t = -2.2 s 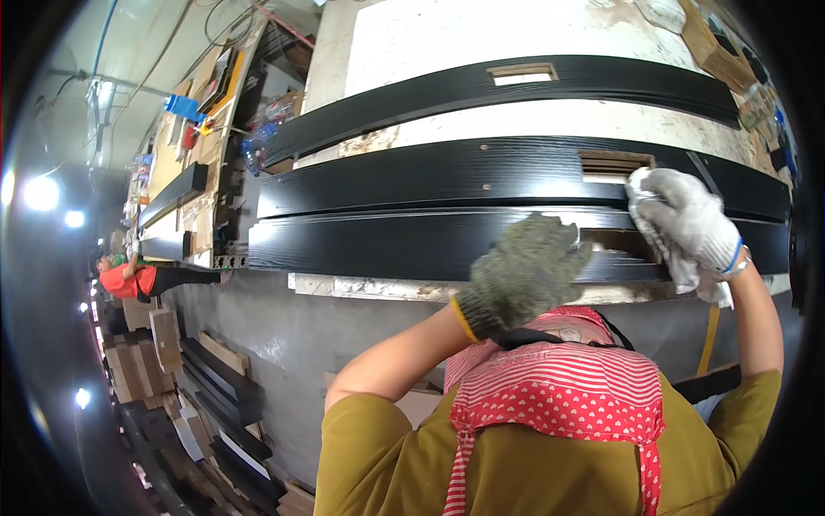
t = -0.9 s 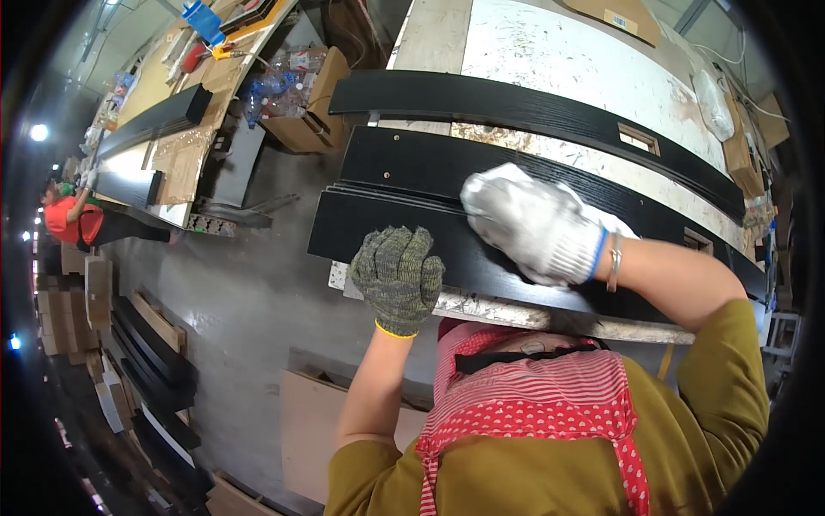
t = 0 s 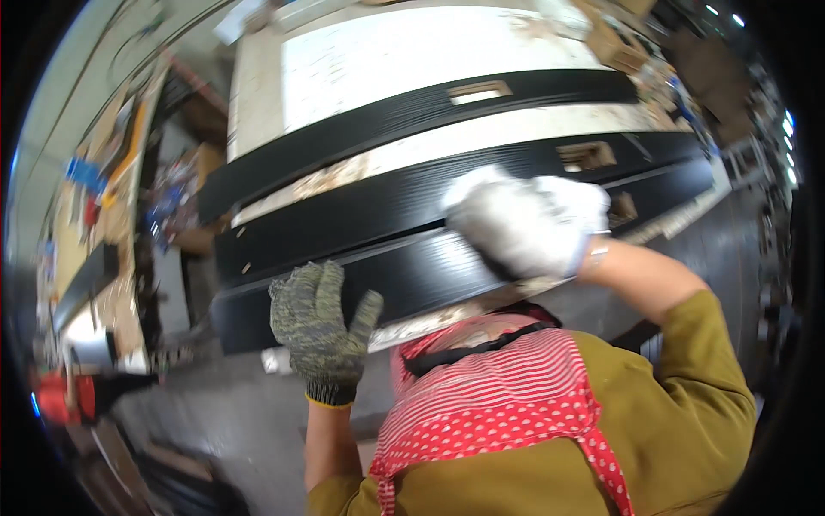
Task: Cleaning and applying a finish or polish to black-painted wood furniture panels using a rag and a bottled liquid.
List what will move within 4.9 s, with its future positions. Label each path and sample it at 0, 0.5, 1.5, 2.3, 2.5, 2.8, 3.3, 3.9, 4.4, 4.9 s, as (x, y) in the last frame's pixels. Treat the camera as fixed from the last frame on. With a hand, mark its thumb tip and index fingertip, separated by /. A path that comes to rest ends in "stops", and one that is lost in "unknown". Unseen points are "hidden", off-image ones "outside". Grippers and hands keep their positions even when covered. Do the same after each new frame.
white cloth rag: (528, 200) (615, 192) (358, 267) (296, 285) (314, 299) (353, 287) (362, 282) (361, 291) (347, 293) (499, 248)
flat metal scraper blade: (638, 146) (638, 146) (638, 146) (654, 118) (642, 133) (637, 140) (627, 154) (612, 173) hidden hidden
left hand: (368, 303)/(332, 273) (415, 282)/(379, 233) (334, 250)/(298, 224) (288, 262)/(271, 249) (287, 275)/(281, 261) (326, 262)/(295, 241) (353, 268)/(303, 234) (348, 272)/(300, 240) (326, 272)/(287, 243) (509, 241)/(462, 183)
right hand: (479, 237)/(471, 232) (585, 173)/(593, 179) (673, 165)/(669, 160) (639, 121)/(632, 120) (632, 137)/(625, 141) (523, 212)/(518, 207) (513, 221)/(509, 218) (592, 187)/(590, 187) (600, 185)/(595, 186) (602, 185)/(599, 186)

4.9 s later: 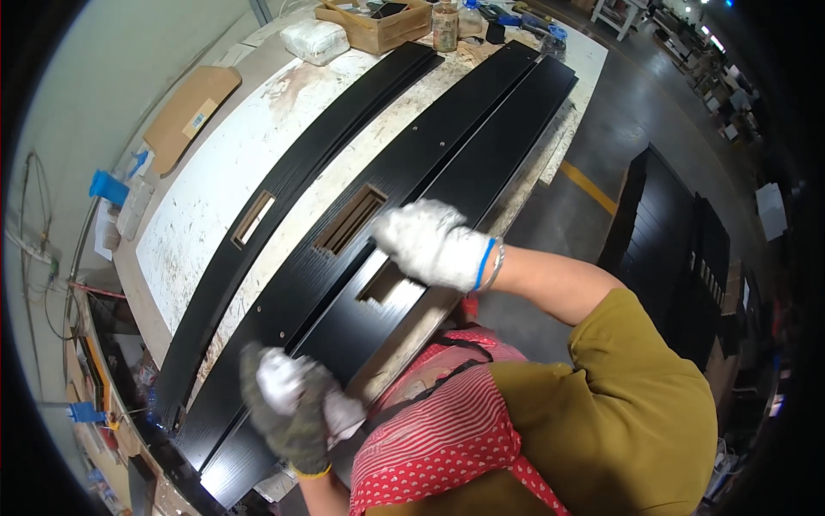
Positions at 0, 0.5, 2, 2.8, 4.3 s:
white cloth rag: (303, 390) (306, 383) (272, 396) (261, 389) (280, 395)
flat metal scraper blade: hidden hidden hidden (540, 50) (561, 148)
left hand: (308, 379)/(244, 359) (294, 361)/(251, 351) (270, 382)/(229, 382) (266, 383)/(227, 385) (264, 377)/(233, 374)
right hand: (404, 227)/(406, 228) (464, 144)/(465, 146) (500, 107)/(503, 110) (546, 47)/(545, 51) (565, 152)/(564, 159)

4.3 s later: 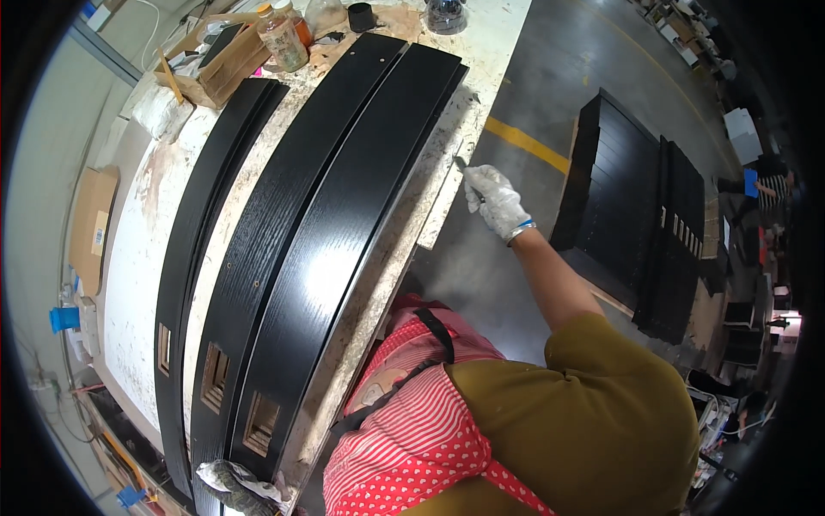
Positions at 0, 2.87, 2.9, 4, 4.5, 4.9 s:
white cloth rag: (242, 480) (461, 107) (458, 92) (515, 171) (503, 174) (490, 176)
flat metal scraper blade: (460, 164) (234, 273) stops
long black wood panel with cutout: (303, 322) (303, 322) (303, 322) (147, 333) (180, 376) (253, 416)
left hand: (225, 473)/(207, 473) (307, 419)/(278, 400) (305, 423)/(278, 406) (120, 390)/(141, 409) (149, 421)/(168, 423) (212, 434)/(238, 454)
right hand: (465, 171)/(465, 180) (426, 59)/(439, 47) (436, 50)/(445, 43) (531, 137)/(530, 121) (522, 131)/(516, 114) (505, 118)/(497, 100)

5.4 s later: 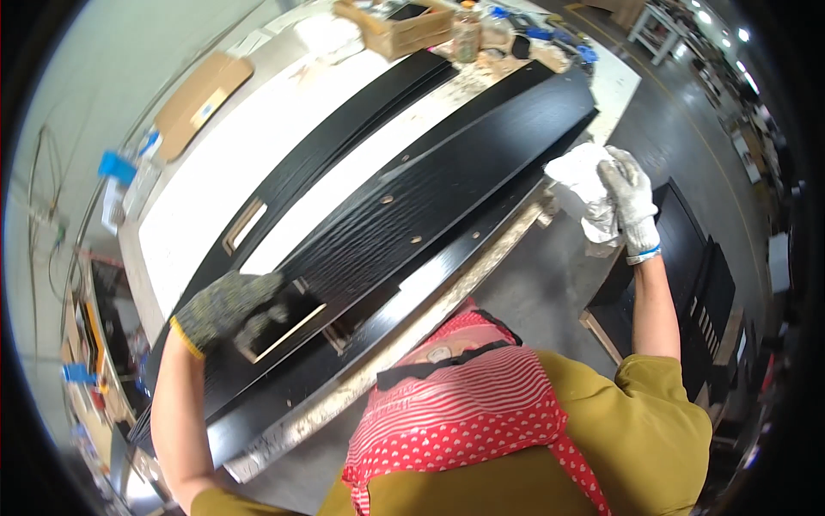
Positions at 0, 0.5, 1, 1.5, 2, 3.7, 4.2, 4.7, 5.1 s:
white cloth rag: (586, 184) (589, 196) (579, 222) (603, 194) (352, 276) (303, 308) (303, 308) (306, 283) (304, 282)
flat metal scraper blade: (408, 165) (408, 165) (408, 165) (408, 165) (408, 165) hidden (480, 192) (451, 224) (425, 251)
long black wood panel with cutout: (342, 264) (280, 176) (283, 181) (277, 192) (266, 194) stops
left hand: (280, 269)/(282, 303) (209, 235)/(203, 239) (248, 226)/(236, 221) (252, 232)/(230, 204) (385, 305)/(373, 238) (339, 451)/(337, 434) (313, 429)/(290, 405) (343, 317)/(298, 281) (333, 323)/(288, 287)
right hand: (605, 168)/(607, 153) (593, 181)/(595, 167) (587, 208)/(591, 194) (623, 175)/(626, 163) (386, 287)/(371, 256) (455, 190)/(454, 175) (497, 196)/(490, 179) (448, 239)/(448, 236) (466, 225)/(468, 227)

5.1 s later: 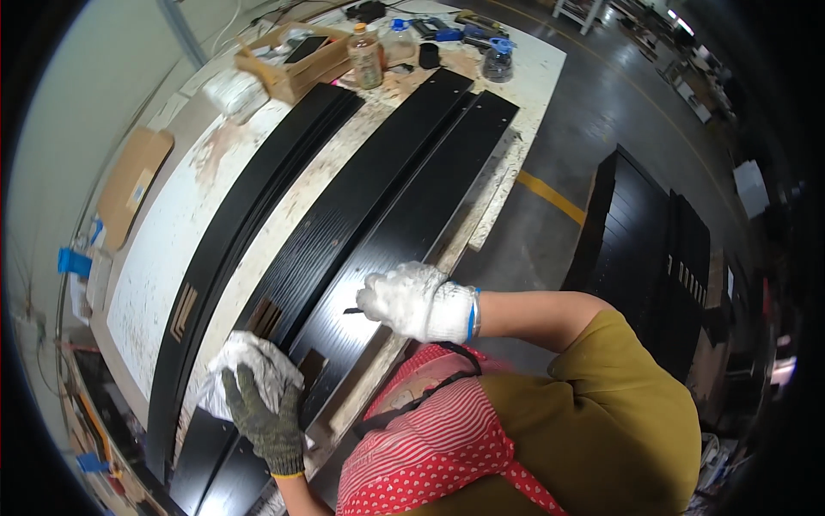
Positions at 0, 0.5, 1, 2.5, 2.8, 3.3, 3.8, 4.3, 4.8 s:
white cloth rag: (247, 365) (250, 379) (249, 380) hidden (243, 376) (245, 376) (244, 372) (162, 504) (192, 501)
flat metal scraper blade: (355, 311) (422, 209) (474, 134) (494, 139) (497, 139) (476, 168) (477, 169) (391, 291) (306, 409)
left hand: (287, 392)/(237, 369) (283, 402)/(236, 383) (279, 403)/(233, 387) unknown
right hand: (390, 276)/(393, 276) (440, 209)/(436, 213) (492, 144)/(493, 144) (507, 139)/(511, 138) (510, 143)/(516, 140) (496, 175)/(496, 171) (486, 184)/(490, 179) (392, 298)/(388, 290) (334, 392)/(330, 386)

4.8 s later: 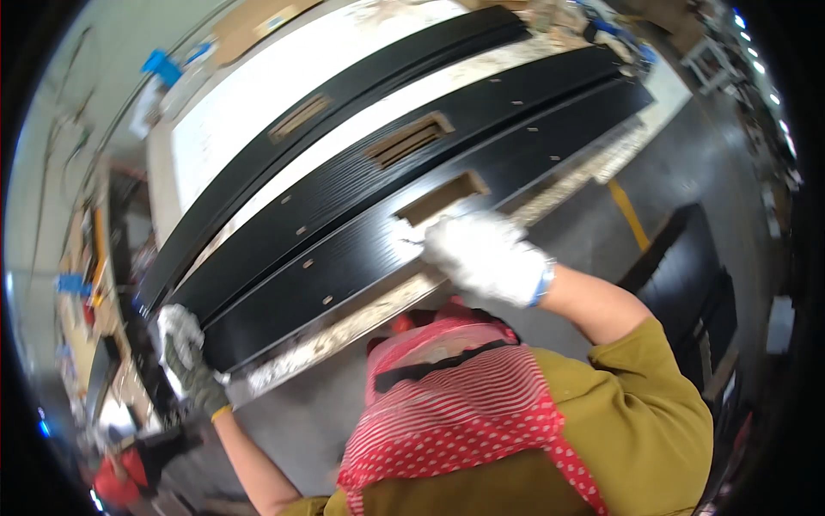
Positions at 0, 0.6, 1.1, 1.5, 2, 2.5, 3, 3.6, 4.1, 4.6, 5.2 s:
white cloth rag: (178, 335) (174, 378) (183, 388) (198, 391) (218, 401) (222, 401) (203, 397) (210, 397) (192, 402) (236, 329) (193, 399)
flat metal scraper blade: (412, 241) (359, 213) hidden hidden hidden hidden (266, 279) hidden hidden (263, 214) hidden
left hand: (188, 344)/(167, 333) (166, 350)/(135, 340) (171, 390)/(165, 364) (201, 384)/(175, 367) (216, 398)/(197, 384) (218, 396)/(201, 383) (190, 398)/(182, 373) (209, 384)/(194, 372) (173, 395)/(179, 395) (252, 361)/(231, 337) (182, 397)/(172, 385)
right hand: (458, 231)/(455, 224) (372, 228)/(377, 221) (252, 350)/(254, 344) (218, 364)/(220, 358) (210, 374)/(210, 371) (203, 390)/(205, 386) (271, 291)/(279, 287) (208, 395)/(206, 386) (232, 269)/(239, 255) (273, 222)/(274, 206) (212, 303)/(218, 295)

